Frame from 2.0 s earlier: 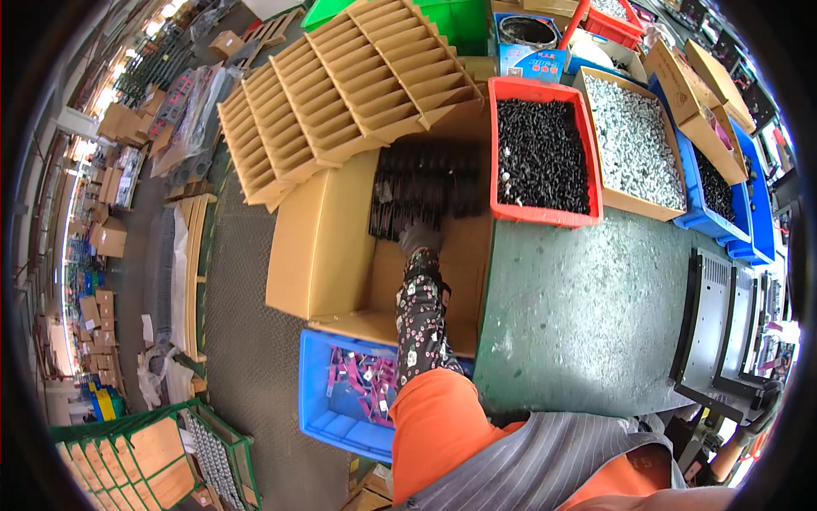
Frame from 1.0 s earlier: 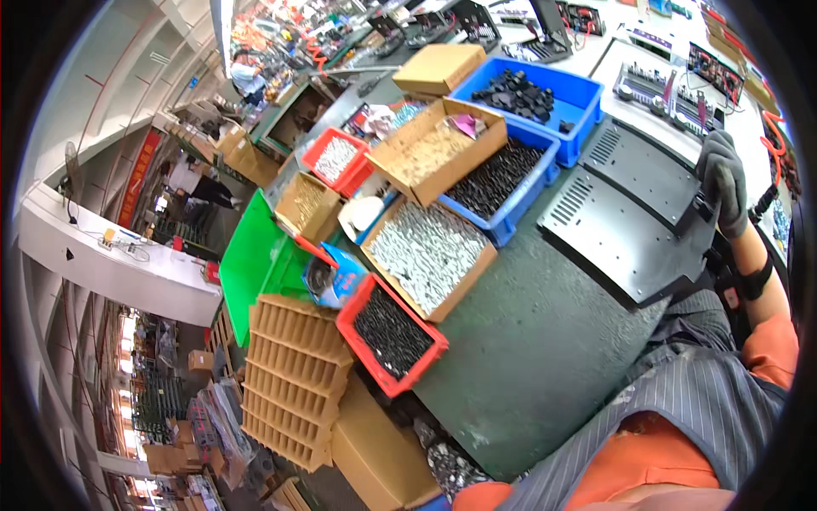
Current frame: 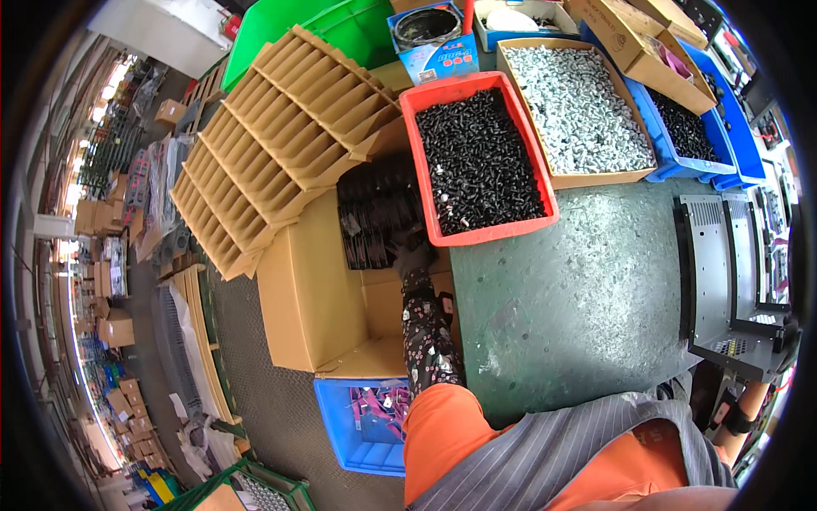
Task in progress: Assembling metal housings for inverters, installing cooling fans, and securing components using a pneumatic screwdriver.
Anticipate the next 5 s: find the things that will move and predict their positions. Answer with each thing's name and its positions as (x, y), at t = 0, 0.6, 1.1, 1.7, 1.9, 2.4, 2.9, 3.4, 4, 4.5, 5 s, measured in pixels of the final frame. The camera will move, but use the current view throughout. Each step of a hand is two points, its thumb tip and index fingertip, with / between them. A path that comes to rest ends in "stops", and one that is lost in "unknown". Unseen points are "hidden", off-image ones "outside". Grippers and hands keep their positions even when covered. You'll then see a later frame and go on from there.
black square cooling fan: hidden (381, 311) (721, 263) (761, 272) stops
black square cooling fan: hidden (385, 318) (707, 293) (729, 248) stops
silver pneumatic screwdriver with orange hose: hidden hidden (766, 391) (728, 367) (731, 368) (735, 381) (730, 393) (729, 383) (723, 411) (691, 411) (702, 429)
handful of small black screws: hidden hidden hidden hidden hidden hidden (640, 122) hidden hidden (645, 394) (715, 364)
left hand: (426, 239)/(414, 243) (354, 311)/(343, 289) (706, 259)/(686, 236) (679, 133)/(664, 114) (656, 132)/(636, 120) (652, 137)/(641, 136) (657, 114)/(651, 121) (650, 84)/(651, 92) (641, 135)/(648, 133) (663, 372)/(658, 369) (724, 348)/(728, 349)
right hand: (751, 349)/(741, 351) (764, 332)/(755, 330) unknown

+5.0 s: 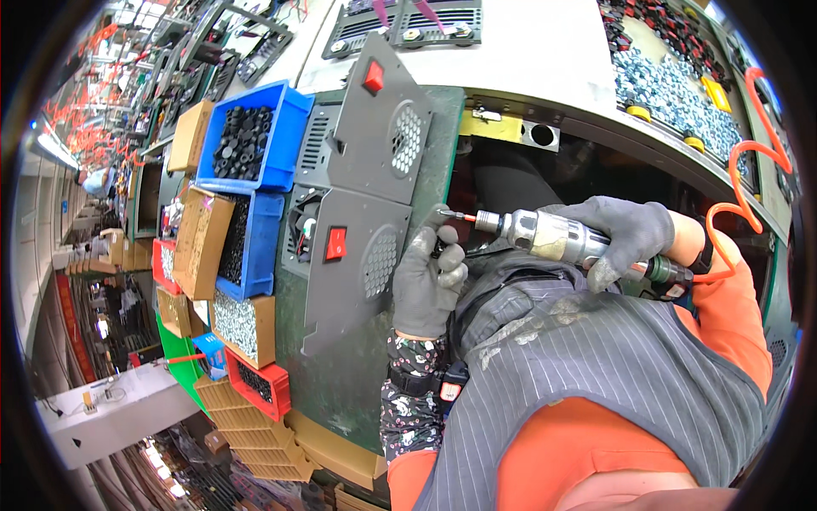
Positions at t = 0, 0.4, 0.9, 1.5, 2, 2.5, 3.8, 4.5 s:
black square cooling fan: (350, 140) (350, 140) (350, 140) (350, 140) (350, 140) (350, 140) (410, 135) (405, 162)
silver pneumatic screwdriver with orange hose: (574, 243) (570, 238) (567, 249) (565, 231) (579, 206) (561, 151) (579, 125) (568, 124)
left hand: (420, 234)/(439, 208) (417, 226)/(432, 207) (411, 222)/(436, 215) (474, 239)/(479, 243) (580, 375)/(568, 373) (252, 239)/(241, 222) (386, 115)/(406, 134) (354, 133)/(362, 140)
right hand: (587, 288)/(555, 251) (587, 277)/(552, 243) (583, 291)/(543, 251) (585, 280)/(547, 229) (586, 253)/(556, 209) (580, 195)/(542, 148) (587, 176)/(545, 128) (584, 172)/(545, 122)

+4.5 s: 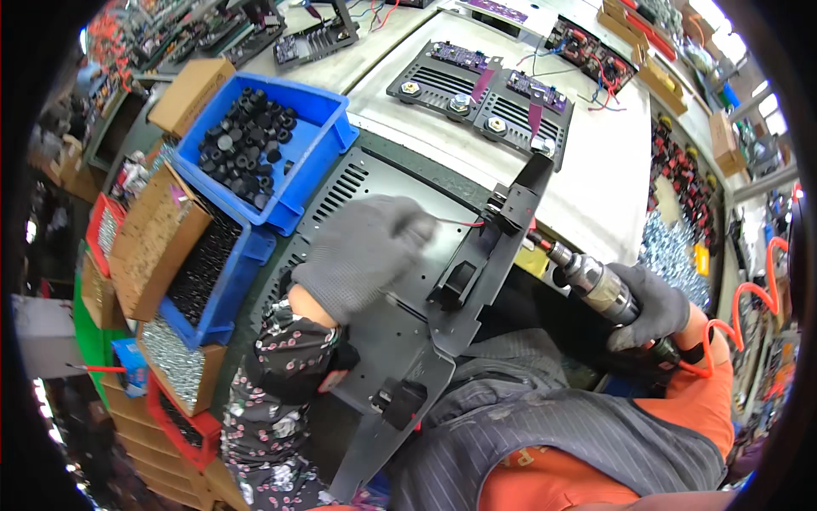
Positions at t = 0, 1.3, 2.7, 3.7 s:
silver pneumatic screwdriver with orange hose: (605, 294) (508, 418) (549, 365) (539, 392)
left hand: (417, 224)/(411, 227) (301, 396)/(317, 371) (434, 327)/(410, 296) (305, 276)/(330, 248)
right hand: (611, 349)/(590, 287) (520, 478)/(476, 421) (552, 407)/(530, 364) (548, 442)/(520, 389)

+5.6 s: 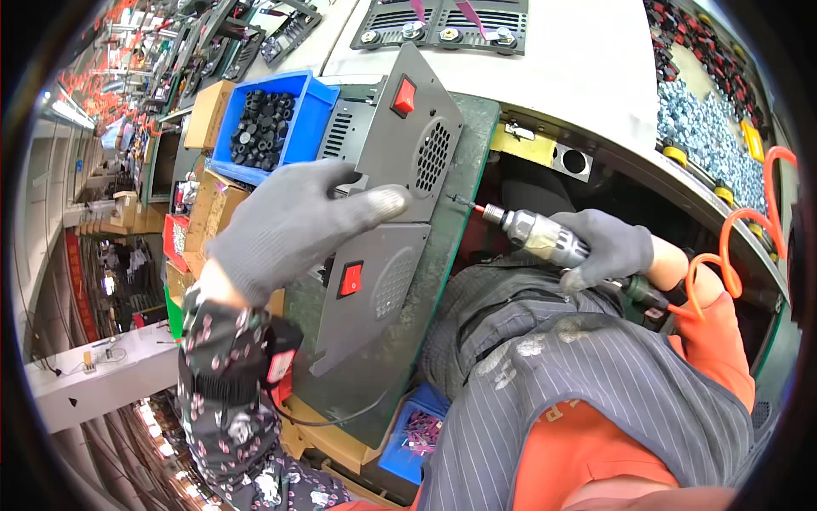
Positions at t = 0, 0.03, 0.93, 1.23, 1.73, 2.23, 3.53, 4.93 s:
silver pneumatic screwdriver with orange hose: (562, 247) (559, 246) (559, 246) (534, 252) (478, 282) (517, 276) (559, 200) (486, 336)
left hand: (385, 200)/(361, 186) (393, 195)/(371, 184) (294, 173)/(318, 164) (290, 189)/(314, 170) (265, 219)/(295, 256) (336, 237)/(339, 238) (280, 216)/(302, 205) (352, 323)/(371, 300)
right hand: (567, 289)/(543, 242) (562, 286)/(540, 241) (567, 300)/(546, 243) (550, 327)/(503, 244) (490, 350)/(454, 282) (546, 342)/(491, 271) (568, 244)/(555, 205) (500, 382)/(475, 337)

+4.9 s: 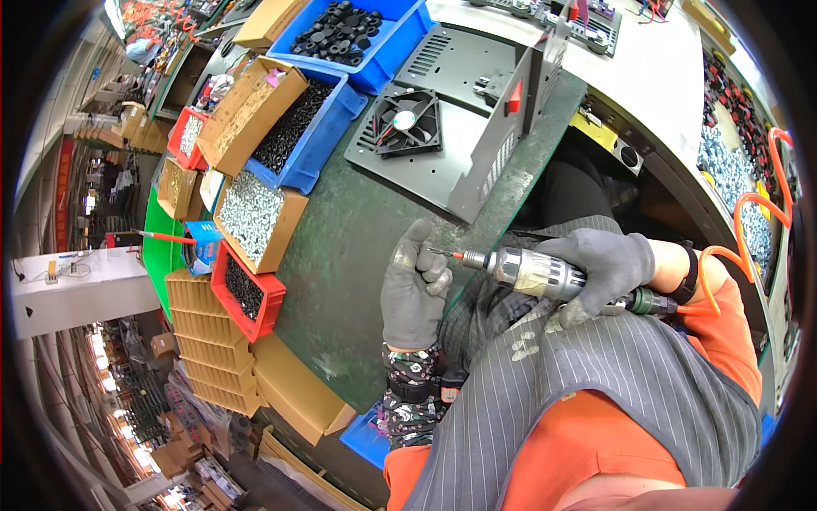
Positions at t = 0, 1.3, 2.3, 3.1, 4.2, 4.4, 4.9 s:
black square cooling fan: (407, 123) (424, 122) (496, 161) (481, 179) hidden hidden hidden
silver pneumatic screwdriver with orange hose: (555, 277) (647, 228) (646, 200) (638, 198) (531, 294) (531, 295) (543, 303)
left hand: (402, 238)/(426, 220) (393, 145)/(394, 134) (483, 132)/(491, 153) (461, 147)/(468, 161) (381, 265)/(395, 242) (382, 267)/(403, 247) (401, 276)/(416, 256)
right hand: (565, 327)/(539, 280) (653, 287)/(629, 227) (652, 255)/(623, 201) (646, 254)/(616, 194) (539, 339)/(510, 292) (541, 341)/(512, 297) (556, 348)/(520, 306)

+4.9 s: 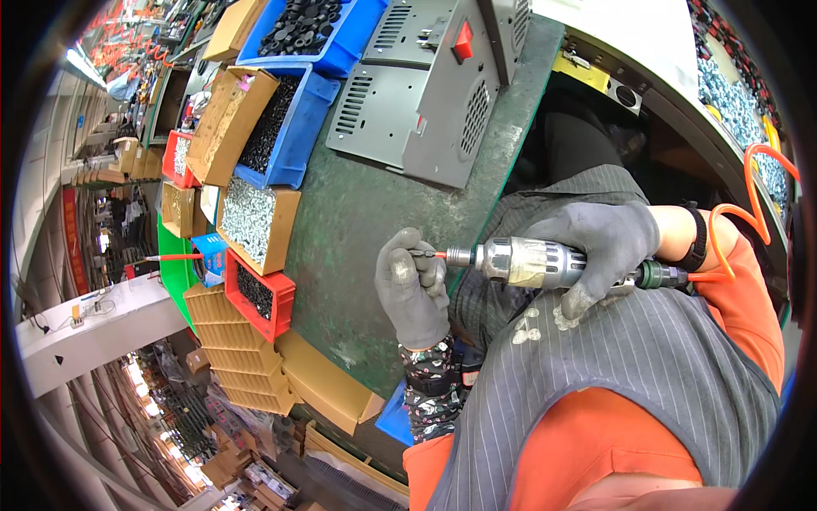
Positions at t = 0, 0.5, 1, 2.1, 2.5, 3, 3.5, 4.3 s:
silver pneumatic screwdriver with orange hose: (551, 264) (622, 227) (596, 223) (601, 223) (572, 240) (545, 251) (556, 258) (599, 223)
left hand: (393, 255)/(411, 232) (471, 182)/(435, 170) (453, 184)/(436, 178) (399, 197)/(397, 176) (377, 211)/(384, 193) (379, 239)/(386, 201) (394, 243)/(413, 224) (399, 194)/(415, 193)
right hand: (571, 314)/(528, 270) (634, 292)/(593, 232) (609, 273)/(579, 228) (614, 275)/(579, 227) (588, 287)/(554, 240) (565, 298)/(522, 253) (572, 312)/(536, 264) (600, 267)/(575, 219)

